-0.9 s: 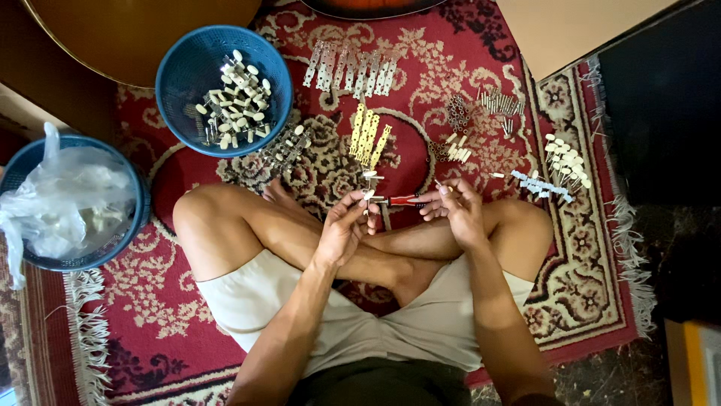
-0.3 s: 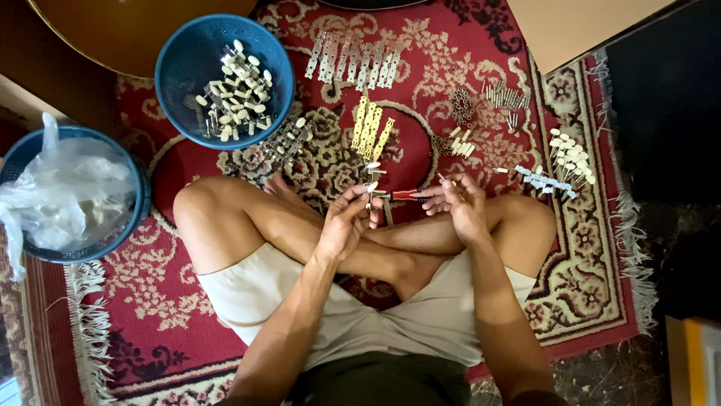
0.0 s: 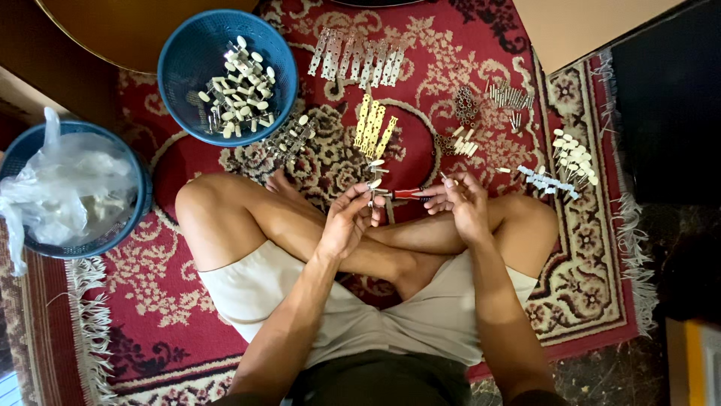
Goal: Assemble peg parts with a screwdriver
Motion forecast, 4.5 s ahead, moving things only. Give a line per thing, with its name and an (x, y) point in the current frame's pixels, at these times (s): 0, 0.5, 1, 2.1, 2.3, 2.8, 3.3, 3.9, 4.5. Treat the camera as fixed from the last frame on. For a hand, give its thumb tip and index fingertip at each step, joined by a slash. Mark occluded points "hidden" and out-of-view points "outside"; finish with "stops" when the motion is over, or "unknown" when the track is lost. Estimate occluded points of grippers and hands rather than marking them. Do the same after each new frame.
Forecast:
metal tuning peg plate with cream knobs: (373, 185) (379, 182) (386, 182) (396, 176) (396, 178) (392, 179) (395, 177) (396, 176) (391, 172)
left hand: (368, 195)/(372, 188) (380, 202)/(376, 176) (389, 207)/(383, 178) (385, 204)/(389, 186) (387, 207)/(391, 194) (387, 206)/(390, 196) (385, 208)/(385, 202) (389, 205)/(389, 196) (388, 203)/(388, 195)
right hand: (449, 178)/(445, 178) (415, 199)/(415, 190) (394, 204)/(388, 199) (397, 202)/(393, 195) stops

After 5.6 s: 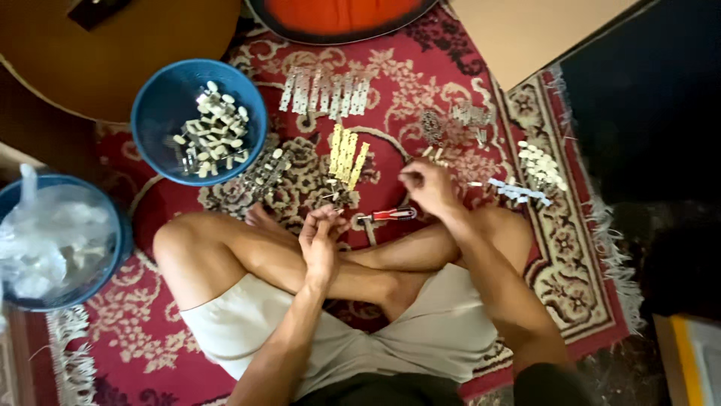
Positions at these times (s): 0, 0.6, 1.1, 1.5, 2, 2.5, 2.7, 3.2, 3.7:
metal tuning peg plate with cream knobs: (335, 197) (339, 200) (354, 219) stops
left hand: (330, 216)/(332, 208) (320, 213)/(332, 211) (361, 224)/(360, 214) (355, 217)/(358, 216) (357, 215)/(360, 214) (354, 225)/(353, 218) stops
right hand: (400, 179)/(400, 174) (351, 194)/(353, 187) (376, 215)/(365, 213) (488, 149)/(482, 140) (473, 158)/(474, 152) (463, 146)/(466, 139) (426, 187)/(424, 175) (373, 231)/(373, 230) (372, 233)/(373, 231)

